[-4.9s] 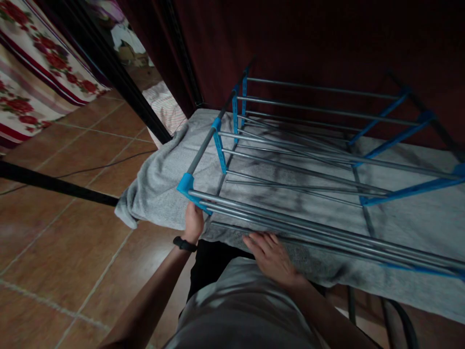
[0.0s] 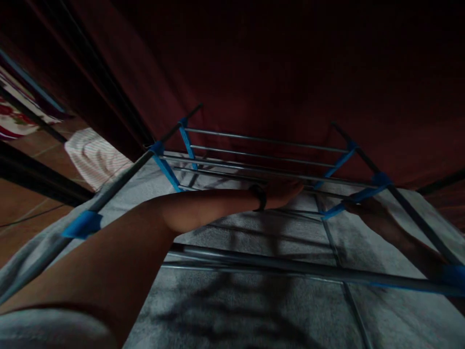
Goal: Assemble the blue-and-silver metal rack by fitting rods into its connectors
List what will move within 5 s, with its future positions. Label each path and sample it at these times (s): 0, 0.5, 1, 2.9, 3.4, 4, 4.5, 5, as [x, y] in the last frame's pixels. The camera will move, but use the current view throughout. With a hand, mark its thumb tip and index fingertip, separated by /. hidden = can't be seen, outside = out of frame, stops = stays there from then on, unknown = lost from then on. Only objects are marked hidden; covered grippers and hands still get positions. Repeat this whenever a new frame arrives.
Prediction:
left hand: [295, 192]/[299, 194] [291, 195]/[299, 194] [269, 188]/[276, 186] [184, 181]/[179, 175] unknown

